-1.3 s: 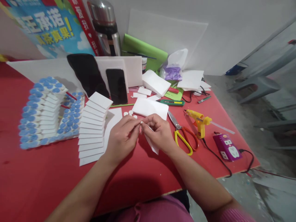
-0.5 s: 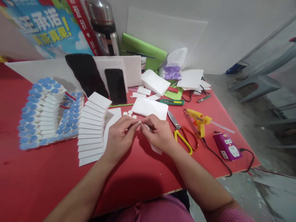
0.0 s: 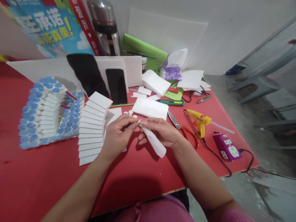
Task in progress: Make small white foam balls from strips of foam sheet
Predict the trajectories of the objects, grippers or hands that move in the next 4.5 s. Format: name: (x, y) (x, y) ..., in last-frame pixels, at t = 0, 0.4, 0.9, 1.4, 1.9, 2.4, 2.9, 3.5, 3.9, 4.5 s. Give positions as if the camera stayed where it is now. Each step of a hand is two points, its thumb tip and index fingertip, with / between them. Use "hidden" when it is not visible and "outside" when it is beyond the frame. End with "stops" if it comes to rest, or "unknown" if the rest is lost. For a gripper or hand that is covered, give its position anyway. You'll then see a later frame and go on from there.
white foam strip with a rolled end: (152, 139) (153, 139) (150, 139) (149, 133) (150, 127) (158, 140) (157, 140) (151, 135) (148, 137) (151, 134)
right hand: (142, 122)/(141, 126) (141, 123)/(144, 125) (141, 123)/(140, 125) (142, 122)/(140, 123) (142, 123)/(142, 126) (151, 113)/(142, 126) (143, 127)/(144, 124) (141, 123)/(144, 124) stops

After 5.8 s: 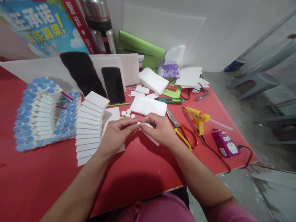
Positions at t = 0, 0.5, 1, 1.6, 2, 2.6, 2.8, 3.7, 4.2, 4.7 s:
white foam strip with a rolled end: (148, 131) (148, 135) (150, 137) (143, 132) (142, 129) (150, 133) (145, 130) (142, 126) (143, 127) (145, 129)
left hand: (140, 125)/(141, 124) (135, 123)/(136, 120) (138, 124)/(140, 122) (139, 123)/(139, 122) (136, 121)/(134, 118) (138, 124)/(138, 123) (138, 122)/(137, 120) (139, 124)/(138, 125) (137, 122)/(139, 121) (137, 122)/(140, 121)
right hand: (140, 125)/(142, 127) (147, 111)/(137, 122) (138, 125)/(132, 126) (139, 123)/(131, 123) (137, 129)/(133, 131) (138, 121)/(135, 127) (137, 123)/(132, 126) (141, 125)/(135, 126) (139, 124)/(137, 126) (138, 122)/(138, 124)

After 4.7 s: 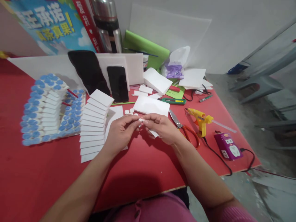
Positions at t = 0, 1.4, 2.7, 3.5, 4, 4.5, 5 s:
white foam strip with a rolled end: (149, 128) (145, 125) (145, 123) (141, 125) (144, 124) (142, 122) (143, 122)
left hand: (140, 121)/(144, 120) (143, 123)/(142, 123) (142, 123)/(141, 121) (145, 129)/(140, 123) (144, 125)/(142, 124) (142, 123)/(145, 121) (143, 122)/(144, 122)
right hand: (142, 121)/(142, 123) (144, 124)/(140, 125) (141, 125)/(136, 122) (144, 127)/(139, 131) (143, 124)/(142, 127) (142, 123)/(142, 126) (145, 122)/(142, 123)

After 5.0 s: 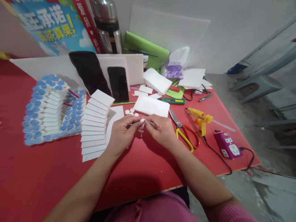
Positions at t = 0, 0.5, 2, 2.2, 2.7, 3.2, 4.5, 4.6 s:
white foam strip with a rolled end: (143, 121) (152, 127) (143, 124) (143, 123) (147, 126) (145, 123) (143, 124) (143, 124)
left hand: (143, 122)/(144, 121) (141, 121)/(145, 119) (144, 125)/(143, 122) (144, 124)/(145, 122) (140, 121)/(142, 118) (141, 120)/(141, 118) stops
right hand: (145, 121)/(142, 123) (147, 112)/(142, 122) (145, 126)/(144, 129) (144, 126)/(145, 129) (146, 115)/(138, 121) (142, 122)/(137, 121) (146, 116)/(140, 119) (149, 110)/(137, 119)

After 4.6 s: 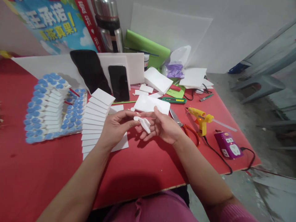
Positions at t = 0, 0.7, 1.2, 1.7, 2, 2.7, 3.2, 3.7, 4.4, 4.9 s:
left hand: (141, 122)/(139, 117) (142, 122)/(140, 118) (145, 121)/(140, 119) (146, 126)/(137, 121) (147, 124)/(144, 117) (142, 120)/(146, 118) (139, 118)/(143, 116) (139, 120)/(144, 119) (141, 120)/(146, 119) (142, 121)/(146, 119)
right hand: (149, 109)/(138, 118) (142, 121)/(140, 126) (145, 122)/(136, 121) (146, 123)/(137, 123) (146, 123)/(139, 123) (146, 121)/(140, 119) (148, 110)/(141, 117) (145, 117)/(142, 122) (145, 120)/(143, 120) (144, 122)/(141, 122)

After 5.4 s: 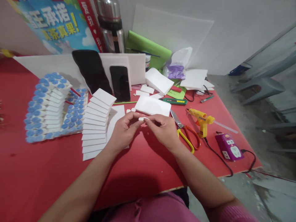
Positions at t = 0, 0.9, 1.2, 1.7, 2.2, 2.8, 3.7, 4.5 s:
white foam strip with a rolled end: (142, 119) (145, 124) (142, 123) (144, 125) (145, 125) (143, 123) (141, 123) (140, 124)
left hand: (143, 120)/(144, 119) (145, 127)/(140, 124) (143, 126)/(141, 124) (144, 127)/(142, 126) (141, 126)/(141, 124) (141, 123)/(141, 124) (143, 124)/(141, 123) (145, 128)/(142, 123)
right hand: (145, 120)/(143, 123) (150, 110)/(145, 124) (146, 121)/(148, 126) (146, 122)/(148, 127) (145, 117)/(141, 127) (146, 115)/(141, 115) (142, 122)/(144, 125) (145, 125)/(141, 126)

